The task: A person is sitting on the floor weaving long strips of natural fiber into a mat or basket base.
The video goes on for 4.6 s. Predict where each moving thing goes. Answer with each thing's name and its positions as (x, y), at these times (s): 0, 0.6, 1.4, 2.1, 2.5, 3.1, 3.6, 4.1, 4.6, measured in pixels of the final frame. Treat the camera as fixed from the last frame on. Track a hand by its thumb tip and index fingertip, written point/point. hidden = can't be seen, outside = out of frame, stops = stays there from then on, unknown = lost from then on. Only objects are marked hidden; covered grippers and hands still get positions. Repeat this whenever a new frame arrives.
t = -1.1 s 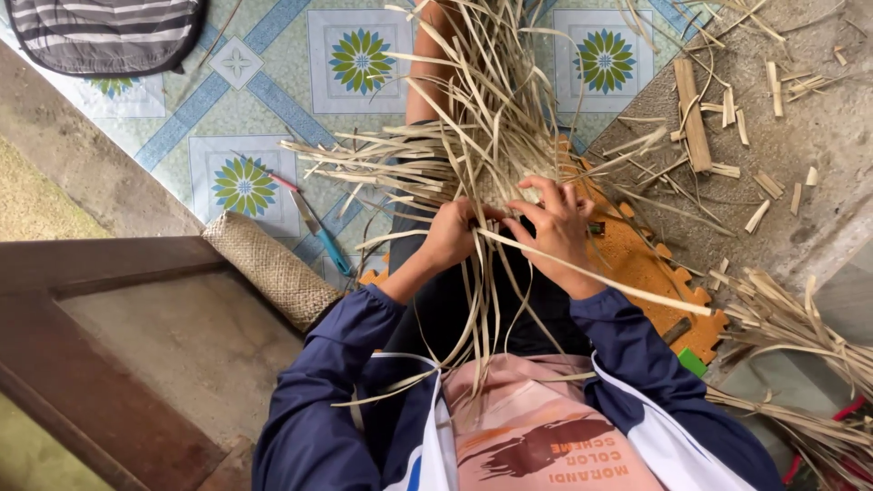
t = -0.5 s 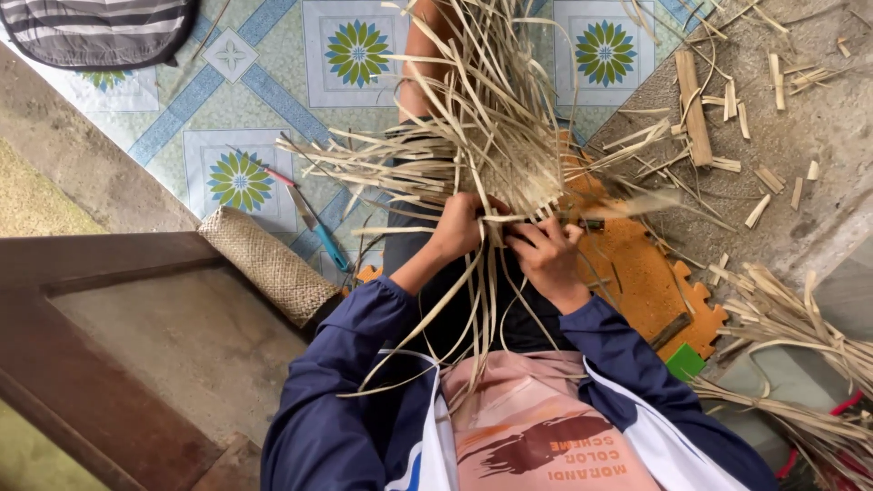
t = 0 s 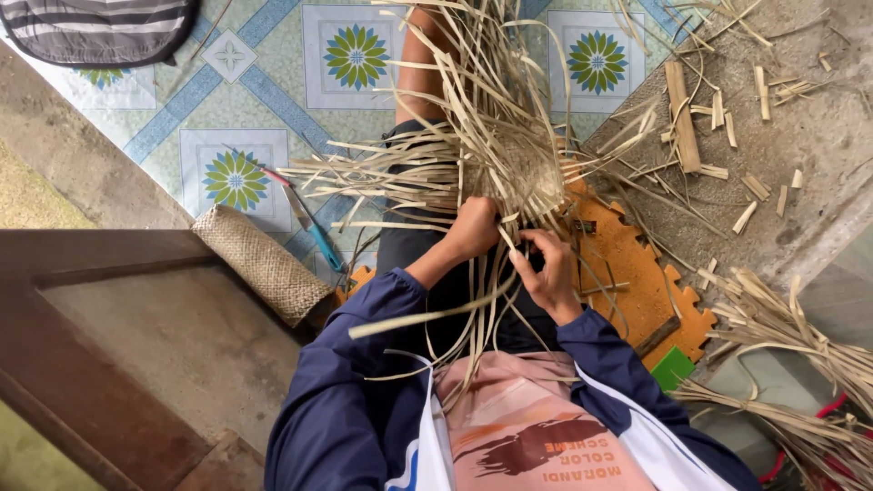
partly woven fiber mat: (518, 169) (517, 166) (513, 169) (505, 167) (504, 173) (503, 173) (518, 168) (501, 176) (505, 167)
left hand: (501, 225)/(498, 223) (512, 214)/(509, 211) (514, 174)/(505, 180) (456, 216)/(463, 199) (468, 218)/(460, 204) (513, 231)/(509, 232) (538, 225)/(529, 216) (478, 99)/(475, 85) (440, 193)/(418, 175)
right hand: (512, 251)/(516, 239) (508, 218)/(509, 230) (463, 264)/(464, 248) (460, 205)/(470, 206) (503, 198)/(505, 194) (520, 226)/(516, 209) (531, 230)/(532, 221) (510, 220)/(512, 215) (509, 213)/(505, 210)

